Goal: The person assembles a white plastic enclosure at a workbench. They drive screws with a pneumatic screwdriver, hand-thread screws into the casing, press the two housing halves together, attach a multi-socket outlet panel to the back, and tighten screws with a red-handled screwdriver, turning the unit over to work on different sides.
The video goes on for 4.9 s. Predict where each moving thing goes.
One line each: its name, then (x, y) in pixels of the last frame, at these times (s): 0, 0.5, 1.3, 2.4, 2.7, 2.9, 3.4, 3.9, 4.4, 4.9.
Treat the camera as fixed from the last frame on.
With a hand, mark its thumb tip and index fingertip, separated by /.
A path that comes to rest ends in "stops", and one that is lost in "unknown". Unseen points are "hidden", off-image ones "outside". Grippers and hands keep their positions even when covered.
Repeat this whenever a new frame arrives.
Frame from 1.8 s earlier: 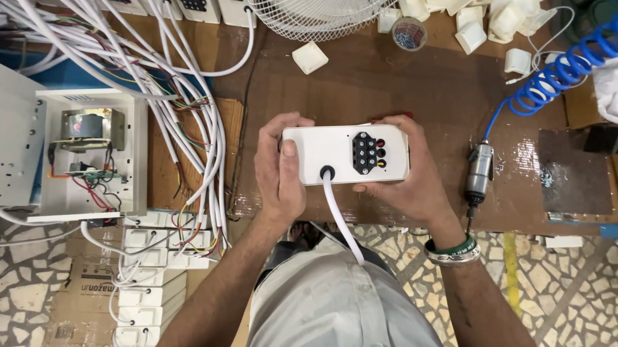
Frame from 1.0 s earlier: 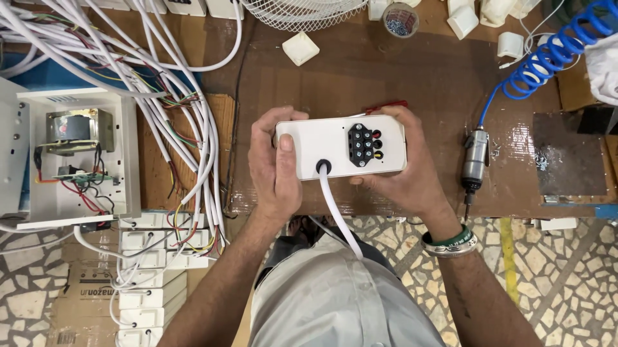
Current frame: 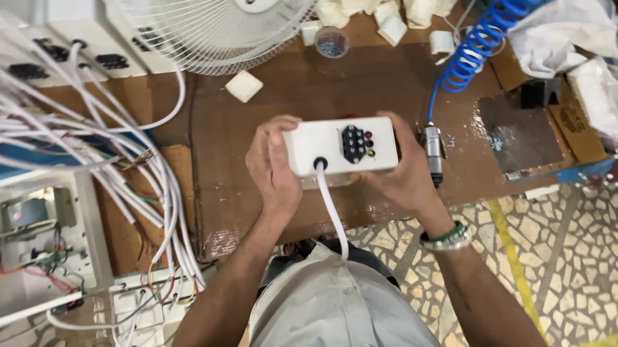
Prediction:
white enclosure with cable: (341, 147) (351, 132) (343, 126) (345, 126) (344, 125) (342, 121) (343, 124) (347, 131) (345, 128) (339, 132)
left hand: (274, 136)/(296, 129) (285, 113)/(305, 113) (280, 124)/(289, 122) (281, 122)/(296, 110) (276, 126)/(295, 111) (276, 123)/(294, 110) (273, 126)/(291, 112) (276, 132)/(295, 116) (275, 128)/(295, 112) (251, 106)/(257, 107)
right hand: (347, 174)/(377, 113) (380, 172)/(383, 161) (378, 163)/(375, 154) (417, 101)/(373, 100) (420, 106)/(367, 104) (419, 100)/(364, 100) (421, 102)/(370, 101) (421, 107)/(374, 103) (397, 122)/(376, 99) (396, 112)/(371, 101)

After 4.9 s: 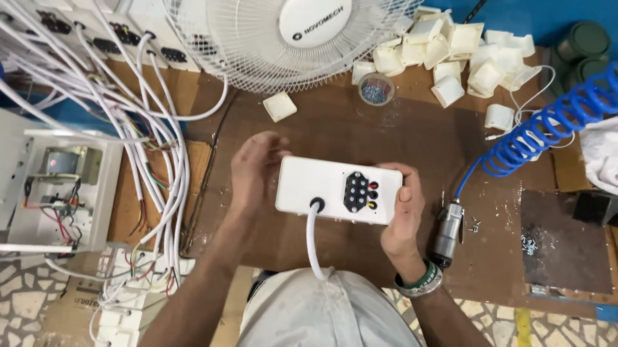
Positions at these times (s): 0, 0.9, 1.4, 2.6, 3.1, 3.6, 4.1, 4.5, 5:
white enclosure with cable: (339, 191) (330, 187) (323, 184) (332, 204) (325, 190) (328, 213) (327, 223) (334, 201) (331, 191)
square white plastic cover: (279, 106) (312, 163) (336, 182) (350, 201) (347, 187) (341, 210) (337, 218) (347, 194) (350, 184)
left hand: (265, 136)/(273, 136) (312, 177)/(316, 126) (340, 179)/(343, 151) (337, 229)/(332, 170) (334, 217)/(332, 170) (326, 239)/(326, 185) (327, 246)/(320, 197) (332, 225)/(331, 174) (333, 219)/(331, 165)
right hand: (402, 192)/(383, 168) (327, 215)/(349, 153) (343, 216)/(355, 170) (366, 247)/(364, 187) (385, 224)/(370, 156) (370, 106)/(364, 98) (372, 103)/(363, 101) (379, 104)/(371, 94) (391, 176)/(390, 166)

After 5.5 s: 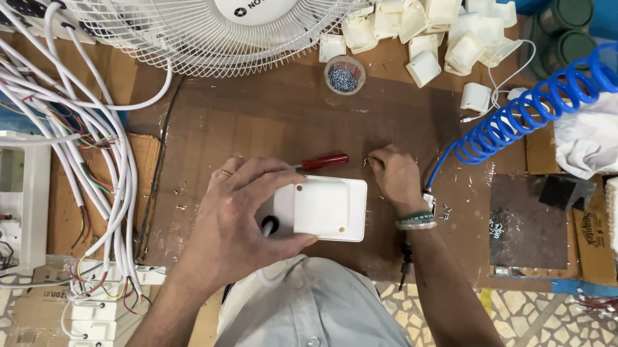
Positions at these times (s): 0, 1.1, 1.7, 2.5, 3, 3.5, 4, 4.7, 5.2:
white enclosure with cable: (301, 207) (297, 207) (291, 208) (292, 208) (298, 209) (295, 211) (300, 209) (301, 224) (285, 217)
square white plastic cover: (322, 208) (316, 207) (315, 207) (317, 211) (320, 210) (313, 214) (316, 209) (317, 221) (308, 218)
small metal screw: hidden (361, 159) (320, 189) (308, 188) (300, 187) (294, 192) (297, 187) hidden hidden
left hand: (306, 242)/(301, 183) (300, 229)/(296, 176) (301, 233)/(297, 180) (301, 236)/(299, 180) (300, 237)/(298, 184) (294, 241)/(292, 187) (299, 240)/(296, 189) (301, 243)/(294, 196) (303, 250)/(288, 199)
right hand: (374, 163)/(371, 158) (366, 162)/(369, 153) (335, 202)/(326, 190) (325, 205)/(319, 187) (330, 248)/(346, 185) (417, 196)/(428, 187) (443, 246)/(442, 238) (329, 236)/(339, 188) (319, 246)/(315, 191)

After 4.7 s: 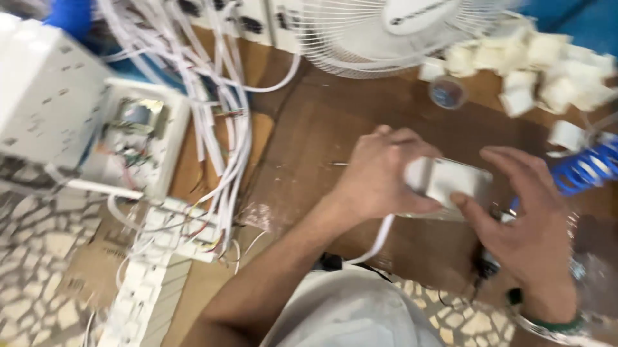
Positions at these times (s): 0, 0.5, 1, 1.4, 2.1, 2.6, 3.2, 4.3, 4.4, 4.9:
white enclosure with cable: (433, 185) (418, 176) (429, 175) (426, 175) (423, 171) (429, 175) (435, 175) (433, 178) (439, 181) (434, 176)
square white plastic cover: (452, 183) (441, 180) (439, 179) (434, 179) (439, 173) (451, 174) (458, 174) (454, 170) (459, 173) (454, 169)
red-handled screwdriver: (340, 164) (340, 164) (340, 164) (340, 164) (374, 167) outside (568, 94) (457, 58) (454, 55) (445, 54)
small metal screw: hidden hidden (416, 156) (408, 158) (425, 150) (437, 151) (518, 162) (514, 167) (538, 175) (542, 180)
left hand: (426, 203)/(435, 158) (437, 204)/(433, 157) (408, 202)/(420, 154) (397, 208)/(414, 158) (414, 197)/(430, 145) (423, 194)/(434, 150) (432, 197)/(442, 150) (427, 189)/(437, 144) (433, 194)/(442, 148) (428, 189)/(439, 143)
right hand: (457, 201)/(484, 155) (440, 211)/(446, 161) (448, 203)/(460, 158) (436, 207)/(472, 154) (417, 172)/(413, 156) outside outside (574, 56)/outside (600, 62)/outside outside

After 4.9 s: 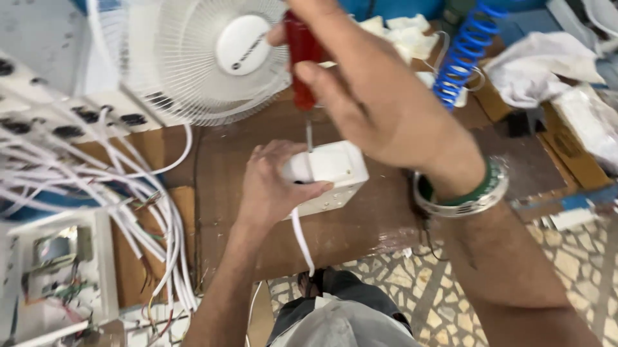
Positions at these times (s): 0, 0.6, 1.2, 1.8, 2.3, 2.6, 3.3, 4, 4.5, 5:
white enclosure with cable: (321, 176) (313, 180) (314, 179) (315, 179) (314, 180) (314, 179) (316, 180) (316, 183) (304, 183) (287, 180)
square white plastic cover: (331, 163) (326, 162) (328, 162) (329, 161) (327, 163) (326, 162) (328, 164) (328, 166) (313, 173) (307, 174)
red-handled screwdriver: (304, 79) (283, 80) (307, 82) (317, 79) (282, 88) (303, 85) (304, 80) (453, 66) (374, 177) (367, 187)
small metal screw: (311, 151) (282, 158) (284, 155) (287, 155) (270, 161) (280, 157) (286, 158) (308, 156) hidden hidden
right hand: (300, 62)/outside (276, 55)/(283, 30) (293, 49)/(323, 4) (334, 55)/(333, 19) (300, 68)/(277, 38) (312, 71)/(316, 23) (294, 68)/(304, 39) outside/(460, 23) (372, 189)/(379, 181) (366, 192)/(372, 190)

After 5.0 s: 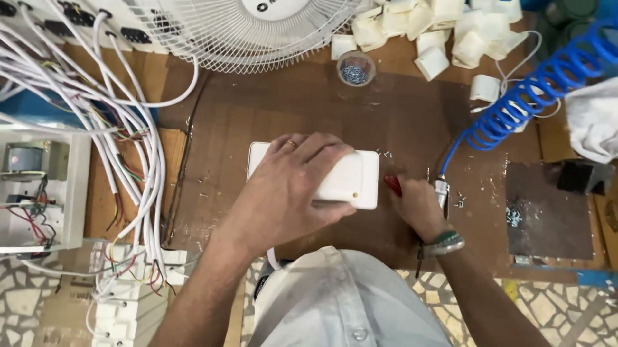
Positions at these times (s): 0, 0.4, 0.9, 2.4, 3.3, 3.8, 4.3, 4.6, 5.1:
white enclosure with cable: (315, 176) (319, 176) (320, 178) (316, 186) (312, 186) (309, 188) (312, 189) stops
square white plastic cover: (340, 177) (343, 179) (341, 183) (340, 188) (337, 187) (333, 189) (337, 187) stops
red-handled screwdriver: (395, 186) (394, 195) (440, 179) (436, 181) (438, 198) (462, 237) (381, 269) (419, 301) (412, 300)
small metal screw: hidden hidden hidden (386, 187) (351, 206) (348, 209) (294, 252) (285, 257) (284, 260)
left hand: (347, 208)/(345, 152) (347, 212)/(345, 151) (346, 215)/(349, 155) (344, 228)/(346, 164) (340, 222)/(342, 163) (338, 220)/(339, 172) (342, 217)/(344, 168) stops
right hand: (392, 190)/(399, 189) (390, 197)/(395, 191) (418, 177)/(414, 175) (395, 203)/(397, 191) (396, 214)/(399, 197) (470, 270)/(571, 286) (528, 311)/(505, 299) outside/(470, 308) outside/(458, 296)

